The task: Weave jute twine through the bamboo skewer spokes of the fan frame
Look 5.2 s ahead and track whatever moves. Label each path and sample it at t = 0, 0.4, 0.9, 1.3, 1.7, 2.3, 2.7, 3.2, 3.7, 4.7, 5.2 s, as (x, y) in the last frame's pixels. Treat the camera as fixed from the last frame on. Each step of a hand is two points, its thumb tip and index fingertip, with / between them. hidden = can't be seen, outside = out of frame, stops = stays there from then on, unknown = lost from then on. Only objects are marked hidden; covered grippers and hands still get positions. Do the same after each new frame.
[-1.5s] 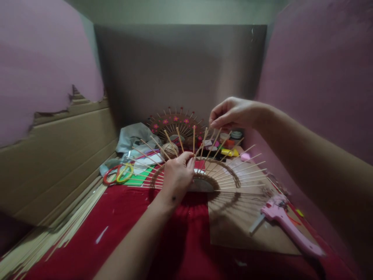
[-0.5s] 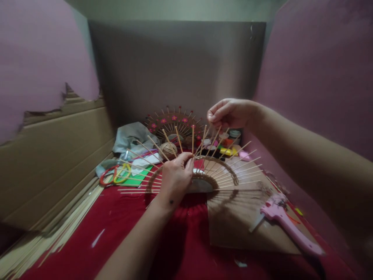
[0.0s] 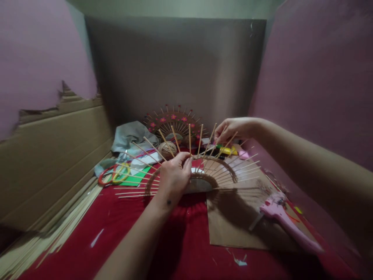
jute twine strand: (205, 151) (209, 152) (212, 151) (214, 138) (217, 138) (214, 138) (216, 144) (218, 160) (218, 160) (230, 147) (235, 149)
left hand: (192, 158)/(195, 157) (193, 160)/(190, 146) (202, 156)/(202, 160) (202, 156)/(203, 165) (202, 157)/(203, 164) (202, 157)/(203, 165) (202, 157)/(204, 163) (202, 157)/(204, 160) (203, 158)/(200, 146) (213, 156)/(207, 159) (212, 156)/(206, 159)
right hand: (217, 145)/(218, 144) (221, 150)/(219, 149) (221, 149)/(219, 148) (222, 127)/(226, 127) (228, 126)/(235, 127) (224, 125)/(231, 126) (228, 132)/(234, 132) (228, 161)/(228, 161) (227, 163)/(227, 162) (247, 141)/(245, 142) (255, 143)/(255, 143)

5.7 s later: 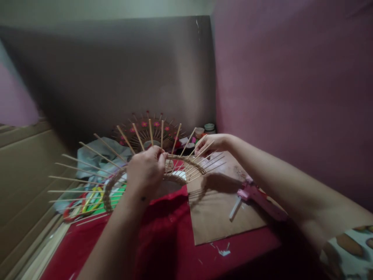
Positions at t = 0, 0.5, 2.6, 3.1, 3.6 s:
bamboo skewer fan frame: (157, 167) (136, 151) (144, 172) (155, 182) (141, 199)
jute twine strand: (188, 156) (179, 144) (184, 154) (188, 156) (186, 168)
left hand: (166, 154)/(165, 158) (133, 136)/(133, 146) (155, 146)/(157, 126) (176, 162)/(182, 153) (166, 176)/(171, 166)
right hand: (199, 156)/(198, 155) (196, 152)/(187, 142) (187, 160)/(181, 153) (197, 153)/(199, 152) (197, 156)/(197, 154)

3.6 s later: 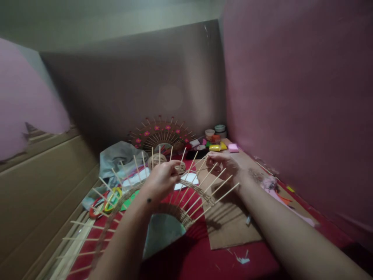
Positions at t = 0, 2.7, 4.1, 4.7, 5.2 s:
bamboo skewer fan frame: (157, 198) (154, 193) (152, 191) stops
jute twine strand: (199, 169) (195, 180) (194, 177) (198, 167) (199, 164)
left hand: (180, 177)/(184, 167) (184, 171)/(185, 163) (183, 173)/(185, 159) stops
right hand: (210, 158)/(210, 156) (193, 182)/(185, 177) (197, 175)/(198, 173) (208, 159)/(208, 155) (207, 156)/(208, 150)

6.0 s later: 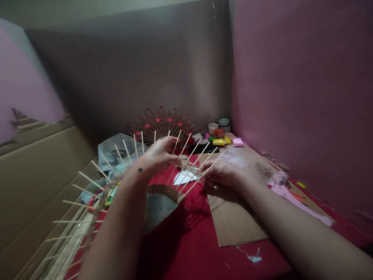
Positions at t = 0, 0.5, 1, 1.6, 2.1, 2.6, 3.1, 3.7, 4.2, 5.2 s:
bamboo skewer fan frame: (149, 180) (147, 181) (146, 178) (151, 177) (148, 176) (147, 177) (143, 177) (141, 175) (142, 176) (136, 173)
jute twine strand: (195, 170) (193, 168) (188, 166) (189, 165) (194, 166) (195, 166) (198, 163) (205, 154) (207, 147) (199, 166)
left hand: (185, 161)/(184, 144) (181, 159)/(179, 141) (180, 155)/(177, 139) (178, 141)/(177, 133) (190, 162)/(196, 146) (191, 165)/(193, 141) (186, 159)/(186, 136) (184, 158)/(185, 135) (184, 159)/(186, 136) (179, 154)/(180, 130)
right hand: (203, 177)/(201, 171) (197, 175)/(189, 170) (188, 171)/(188, 175) (189, 170)/(197, 176) (191, 169)/(197, 174) (191, 169)/(191, 174) (200, 163)/(201, 163) (211, 151)/(213, 153) (216, 140)/(217, 145) (208, 163)/(198, 153)

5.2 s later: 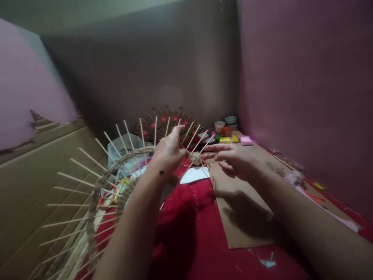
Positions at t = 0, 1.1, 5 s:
bamboo skewer fan frame: (143, 171) (165, 174) (173, 155)
jute twine strand: (205, 165) hidden (210, 171)
left hand: (185, 152)/(185, 128) (235, 229)/(252, 212) unknown
right hand: (215, 161)/(204, 151) (203, 162)/(210, 165) (210, 160)/(216, 164)

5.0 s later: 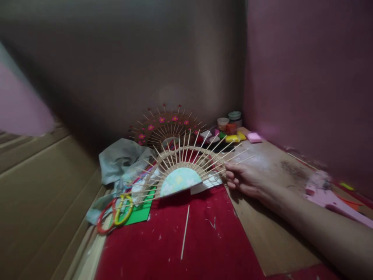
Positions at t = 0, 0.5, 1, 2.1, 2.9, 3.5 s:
bamboo skewer fan frame: (180, 162) (175, 160) (178, 158) (171, 164) (170, 165) (167, 165)
jute twine strand: (224, 177) (223, 177) (226, 171) (232, 186) (233, 171) (236, 168)
right hand: (223, 165)/(229, 169) (223, 163)/(229, 168) (228, 153)/(226, 172) (220, 172)/(216, 169) (230, 164)/(231, 166) (249, 151)/(255, 153)

